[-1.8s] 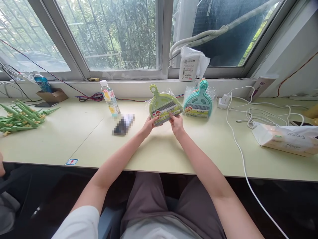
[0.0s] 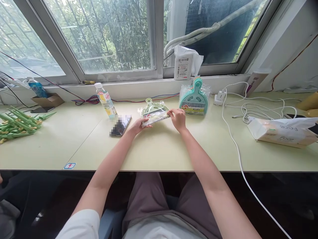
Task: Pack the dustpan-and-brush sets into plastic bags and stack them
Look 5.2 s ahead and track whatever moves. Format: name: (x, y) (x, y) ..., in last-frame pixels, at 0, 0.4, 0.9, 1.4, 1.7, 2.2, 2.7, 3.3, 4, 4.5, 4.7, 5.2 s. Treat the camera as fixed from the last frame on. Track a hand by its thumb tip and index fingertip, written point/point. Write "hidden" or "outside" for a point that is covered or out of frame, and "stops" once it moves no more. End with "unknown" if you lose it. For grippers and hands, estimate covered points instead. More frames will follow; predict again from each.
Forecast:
bagged light green dustpan-and-brush set: (155, 114) (157, 112) (157, 113) (160, 110) (157, 111) (158, 112) (158, 112) (156, 113) (150, 106) (146, 104) stops
right hand: (168, 112)/(167, 114) (171, 111)/(171, 112) (169, 115)/(172, 109) (172, 113)/(176, 108) (168, 113)/(172, 109) (163, 119)/(167, 111) (164, 118)/(167, 112) (165, 118)/(166, 112) (196, 117)/(196, 109) (206, 113)/(207, 110) (203, 111)/(205, 110) (204, 109)/(203, 111)

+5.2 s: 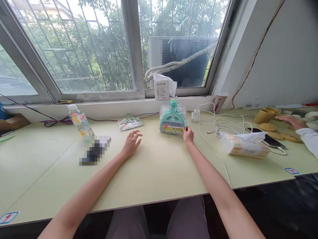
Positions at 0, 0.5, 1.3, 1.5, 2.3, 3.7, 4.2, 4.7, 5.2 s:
teal dustpan: (172, 122) (142, 133) (142, 130) (149, 133) (144, 137) (151, 132) (144, 140) (146, 142) (148, 149)
teal hand brush with blue bristles: (173, 121) (142, 131) (141, 129) (148, 131) (143, 136) (150, 131) (143, 139) (146, 141) (147, 147)
yellow printed label card: (172, 129) (143, 140) (144, 137) (151, 140) (149, 143) (157, 137) (172, 126) (193, 137) (193, 137)
clear plastic bag: (172, 121) (142, 133) (143, 133) (148, 136) (139, 133) (106, 135) (107, 138) stops
left hand: (141, 139)/(143, 136) (136, 134)/(137, 135) (135, 132)/(138, 132) (140, 136)/(143, 134) (126, 129)/(131, 134) (129, 130)/(125, 124) (134, 133)/(136, 135) (136, 135)/(138, 138) (143, 137)/(144, 142)
right hand: (184, 127)/(183, 129) (157, 133)/(156, 133) (152, 137)/(151, 138) (154, 136)/(157, 135) (152, 138)/(153, 134) (161, 134)/(161, 131) (174, 124)/(171, 126) (183, 127)/(180, 128) (151, 140)/(154, 142)

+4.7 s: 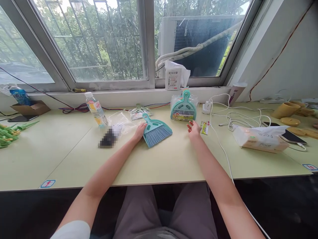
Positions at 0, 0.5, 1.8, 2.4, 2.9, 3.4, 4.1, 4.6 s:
teal dustpan: (157, 131) (158, 137) (159, 141) (159, 140) (157, 135) (150, 137) stops
teal hand brush with blue bristles: (156, 130) (157, 135) (164, 135) (164, 135) (184, 126) (176, 136) stops
left hand: (147, 123)/(148, 127) (153, 126)/(155, 130) (158, 125)/(162, 125) (158, 125)/(161, 127) (148, 126)/(150, 125) (144, 127)/(145, 128) (133, 121)/(135, 124) (134, 121)/(136, 125)
right hand: (194, 117)/(190, 118) (161, 129)/(164, 131) (167, 123)/(169, 131) (167, 124)/(170, 132) (186, 116)/(184, 124) (178, 126)/(180, 131) (203, 120)/(197, 122) (186, 119)/(183, 125)

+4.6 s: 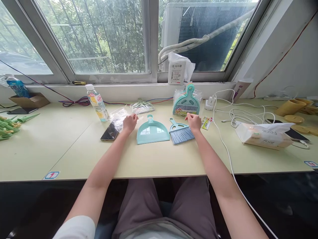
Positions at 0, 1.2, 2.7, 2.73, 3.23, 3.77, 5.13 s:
teal dustpan: (153, 131) (170, 136) (172, 134) (172, 134) (172, 134) (158, 121) (162, 124)
teal hand brush with blue bristles: (179, 131) (171, 135) (172, 133) (172, 133) (170, 133) (157, 120) (161, 123)
yellow printed label card: (206, 123) (206, 123) (206, 123) (206, 123) (206, 123) hidden (203, 107)
left hand: (136, 116)/(138, 120) (162, 129)/(156, 136) (156, 129)/(159, 129) (156, 128)/(159, 128) (167, 130)/(166, 123) (155, 124)/(152, 116) (157, 125)/(153, 119)
right hand: (189, 114)/(186, 120) (169, 128)/(171, 127) (165, 130)/(166, 129) (165, 129)/(166, 128) (171, 120)/(169, 119) (201, 123)/(203, 119) (199, 110)/(200, 108)

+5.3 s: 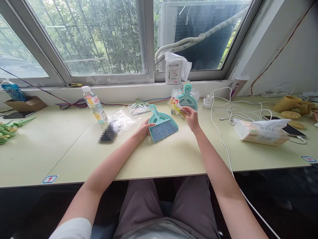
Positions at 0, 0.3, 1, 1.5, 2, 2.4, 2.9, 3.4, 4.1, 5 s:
teal dustpan: (162, 125) (160, 125) (159, 118) (159, 118) (159, 118) (159, 118) (159, 118) (159, 119) (162, 119) (166, 116)
teal hand brush with blue bristles: (161, 124) (159, 123) (158, 117) (158, 117) (158, 117) (158, 117) (158, 117) (158, 117) (160, 118) (164, 114)
yellow printed label card: (176, 108) (161, 132) (163, 124) (162, 123) (162, 124) (162, 123) (162, 123) (162, 123) (164, 122) (168, 120)
clear plastic bag: (121, 121) (121, 121) (121, 121) (121, 121) (121, 121) (121, 121) (121, 121) (121, 121) (118, 122) (136, 112)
left hand: (156, 124)/(156, 120) (156, 122)/(157, 118) (155, 124)/(148, 111) (156, 123)/(147, 111) (156, 123)/(147, 112) (156, 123)/(147, 112) (156, 123)/(147, 112) (156, 123)/(148, 113) (135, 122)/(135, 116) (143, 124)/(149, 125)
right hand: (182, 111)/(181, 109) (165, 128)/(163, 128) (168, 118)/(173, 111) (163, 123)/(165, 120) (164, 122)/(165, 120) (164, 123)/(165, 120) (164, 122)/(164, 120) (163, 123)/(165, 120) (165, 123)/(167, 120) (168, 120)/(171, 118)

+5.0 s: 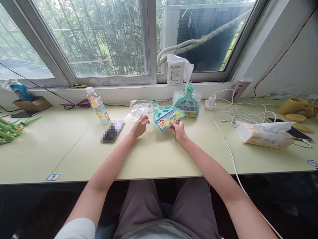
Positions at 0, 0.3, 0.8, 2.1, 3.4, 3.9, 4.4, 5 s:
teal dustpan: (167, 117) (166, 118) (160, 123) (167, 121) (165, 116) stops
teal hand brush with blue bristles: (165, 116) (164, 116) (159, 122) (166, 119) (164, 114) stops
yellow printed label card: (169, 121) (168, 121) (164, 126) (169, 123) stops
clear plastic bag: (138, 113) (138, 116) (138, 117) (146, 111) (160, 111) (161, 113) stops
left hand: (144, 124)/(151, 126) (142, 124)/(146, 127) (138, 125)/(141, 119) (141, 126)/(147, 115) (156, 122)/(160, 123) (154, 120)/(157, 119) (154, 119)/(159, 120) (160, 122)/(159, 118)
right hand: (170, 121)/(172, 119) (169, 122)/(171, 119) (165, 125)/(166, 122) (169, 123)/(172, 121) stops

